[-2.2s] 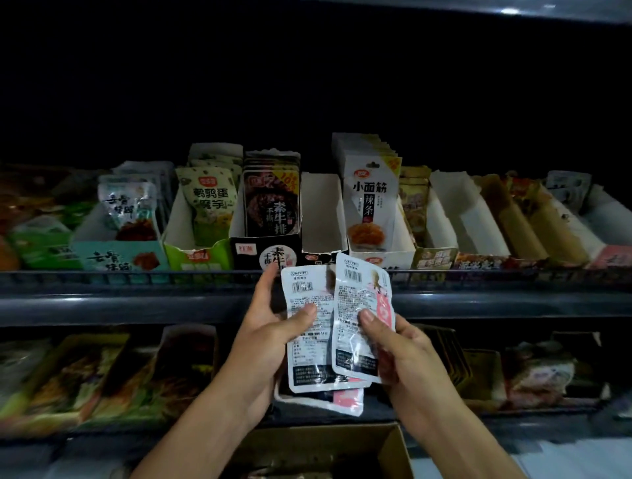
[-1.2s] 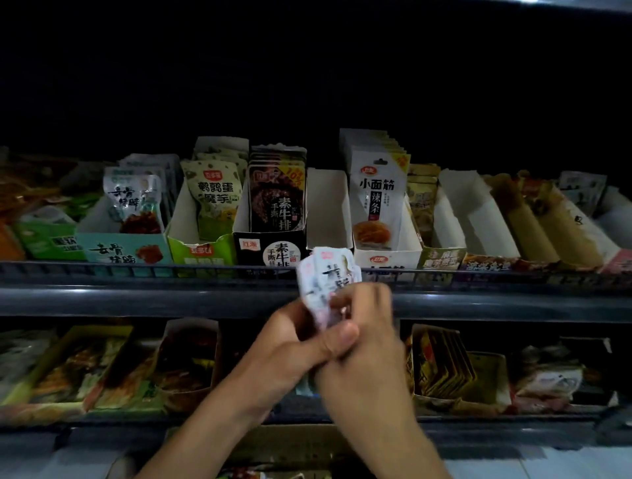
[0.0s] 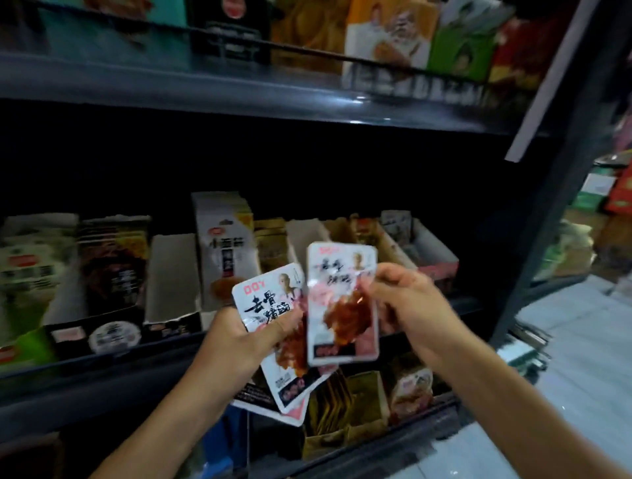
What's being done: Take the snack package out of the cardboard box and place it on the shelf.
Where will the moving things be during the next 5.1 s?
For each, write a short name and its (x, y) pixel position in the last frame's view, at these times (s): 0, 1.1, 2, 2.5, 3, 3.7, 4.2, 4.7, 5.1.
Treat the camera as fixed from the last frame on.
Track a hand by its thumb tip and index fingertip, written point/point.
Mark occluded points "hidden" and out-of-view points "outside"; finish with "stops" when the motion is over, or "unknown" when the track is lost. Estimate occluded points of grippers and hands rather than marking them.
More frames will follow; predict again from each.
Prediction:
pink and white pork trotter snack packet: (281, 334) (390, 240) (426, 248) hidden hidden hidden hidden hidden hidden
pink and white pork trotter snack packet: (272, 403) (360, 286) (368, 259) (431, 228) (412, 251) stops
left hand: (297, 318)/(300, 312) (354, 270)/(358, 264) (374, 255)/(372, 253) (352, 284)/(344, 264) (325, 330)/(329, 289) outside outside outside outside
right hand: (360, 283)/(355, 284) (414, 245)/(408, 237) (360, 287)/(360, 269) (431, 236)/(428, 233) (414, 261)/(420, 252) outside outside outside outside

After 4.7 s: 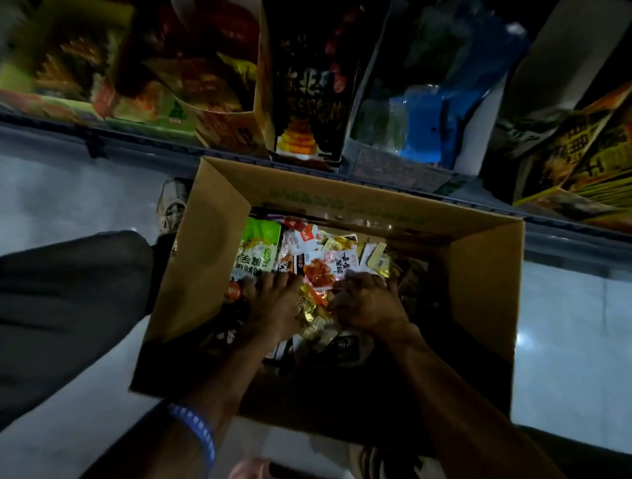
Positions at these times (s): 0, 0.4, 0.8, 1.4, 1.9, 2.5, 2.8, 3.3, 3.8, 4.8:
purple and white squid snack packet: hidden hidden (420, 323) (453, 452) (631, 222) hidden hidden hidden hidden hidden
white and black kelp snack packet: hidden hidden (370, 266) (406, 198) (349, 30) (396, 94) (400, 75) hidden hidden outside
pair of purple and white squid snack packets: hidden hidden (356, 208) outside outside outside hidden hidden hidden hidden
pair of pink and white pork trotter snack packets: hidden hidden (342, 310) (330, 372) (446, 140) (522, 147) outside hidden hidden hidden
left hand: (296, 322)/(299, 277) (282, 317)/(299, 292) (300, 254)/(302, 232) (466, 289)/(443, 201) (427, 1)/outside (511, 27)/outside (529, 59)/outside unknown
right hand: (333, 314)/(336, 292) (338, 335)/(331, 319) (383, 298)/(386, 281) (418, 298)/(433, 199) (584, 236)/(567, 171) unknown

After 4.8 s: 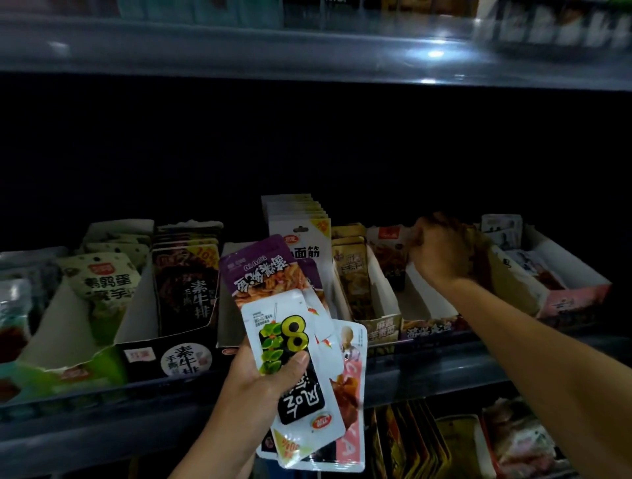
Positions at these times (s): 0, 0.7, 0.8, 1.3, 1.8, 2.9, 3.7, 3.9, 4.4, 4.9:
white and black kelp snack packet: (292, 375) (193, 433) (175, 438) (232, 386) (264, 254) (243, 267) stops
pair of purple and white squid snack packets: (269, 279) (97, 352) (74, 354) (34, 379) (13, 387) (162, 424) outside outside (199, 461) (266, 418)
pair of pink and white pork trotter snack packets: (341, 397) outside outside outside outside outside outside outside outside outside
left hand: (305, 356)/(300, 328) (200, 415)/(201, 372) (180, 429)/(181, 378) (108, 419)/(117, 386) (94, 412)/(94, 388) outside/(213, 422) outside outside (155, 462)/(184, 458) (188, 454)/(236, 428)
right hand: (409, 240)/(414, 233) outside/(235, 451) (194, 473)/(232, 464) (226, 424)/(244, 432) (266, 217)/(262, 198) (213, 415)/(229, 392) outside/(210, 452) (231, 463)/(256, 371) (231, 454)/(238, 418) (279, 410)/(275, 383)

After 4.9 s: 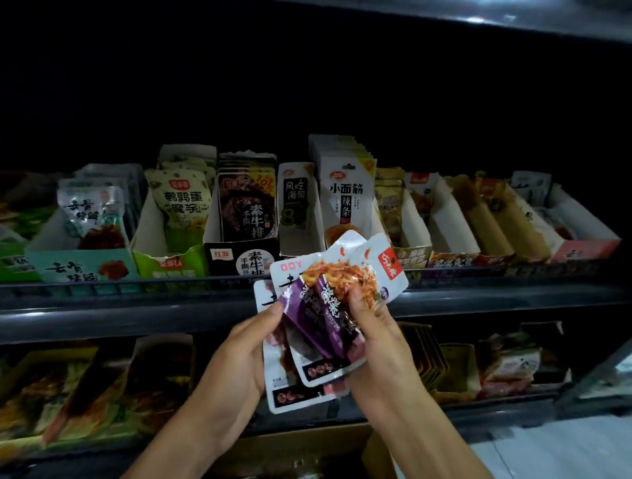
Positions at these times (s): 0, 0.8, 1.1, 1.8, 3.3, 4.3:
pair of purple and white squid snack packets: (343, 292) (363, 286) (464, 186) (425, 192) (424, 204) (424, 204)
pair of pink and white pork trotter snack packets: (296, 346) (316, 275) (322, 252) (295, 255) (338, 286) (599, 196)
left hand: (286, 310)/(310, 305) (336, 305)/(339, 271) (316, 273)/(322, 238) (302, 275)/(305, 243) (336, 279)/(337, 253) (522, 247)/(520, 231)
right hand: (346, 293)/(335, 281) (378, 289)/(372, 266) (478, 197)/(474, 188) (422, 201)/(439, 165) (348, 290)/(340, 265) (574, 203)/(588, 189)

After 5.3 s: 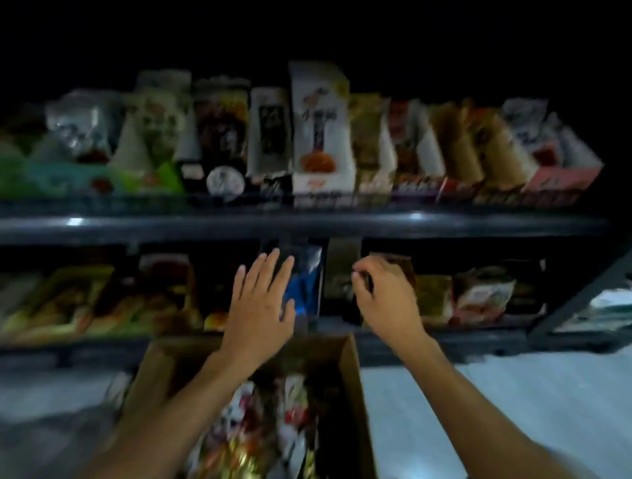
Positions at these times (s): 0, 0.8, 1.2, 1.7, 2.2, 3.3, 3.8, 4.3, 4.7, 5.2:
white and black kelp snack packet: hidden hidden hidden hidden (289, 389) (293, 313) (289, 299) (272, 137) (259, 87) (275, 100)
gold fish snack packet with orange label: hidden hidden hidden hidden (264, 353) (247, 283) (251, 286) (163, 191) (139, 179) (138, 175)
bunch of gold, red and white snack packets: hidden hidden hidden (262, 461) (244, 352) (211, 291) (212, 282) (134, 202) (99, 183) (103, 180)
left hand: (286, 310)/(281, 271) outside/(236, 467) outside/(239, 471) (229, 457)/(240, 441) (253, 359)/(248, 340) (233, 300)/(235, 282) (245, 295)/(235, 275) (160, 198)/(162, 180) (130, 182)/(133, 167) (139, 181)/(134, 164)
right hand: (345, 288)/(344, 283) outside outside (290, 443)/(285, 445) (264, 342)/(272, 329) (291, 280)/(291, 277) (265, 251)/(281, 248) (267, 99)/(270, 94) (261, 53)/(274, 31) (280, 57)/(282, 46)

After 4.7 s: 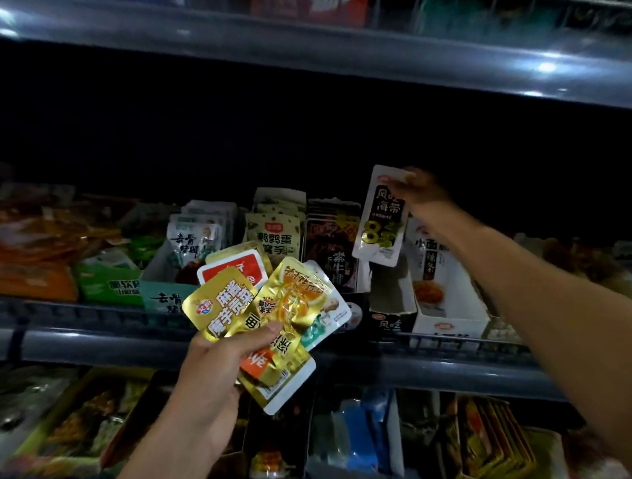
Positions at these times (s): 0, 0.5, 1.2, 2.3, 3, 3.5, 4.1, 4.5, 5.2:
white and black kelp snack packet: (383, 215) (395, 228) (379, 249) stops
gold fish snack packet with orange label: (283, 321) (285, 319) (298, 318) (340, 346) (574, 366) (630, 400) outside (610, 257) outside
bunch of gold, red and white snack packets: (242, 324) (249, 323) (261, 322) (301, 361) (461, 399) (527, 402) (539, 339) (530, 317) (544, 332)
left hand: (285, 332)/(270, 301) (294, 331)/(279, 302) (302, 326)/(289, 304) (349, 371)/(330, 330) (501, 406)/(471, 364) (558, 402)/(543, 373) (571, 336)/(539, 305) (564, 312)/(530, 283) (565, 320)/(531, 298)
right hand: (388, 186)/(398, 167) (403, 189)/(402, 178) (392, 228)/(391, 213) (367, 326)/(361, 316) (553, 417)/(555, 373) (631, 431)/outside outside (620, 257)/(615, 237) (578, 328)/(571, 299)

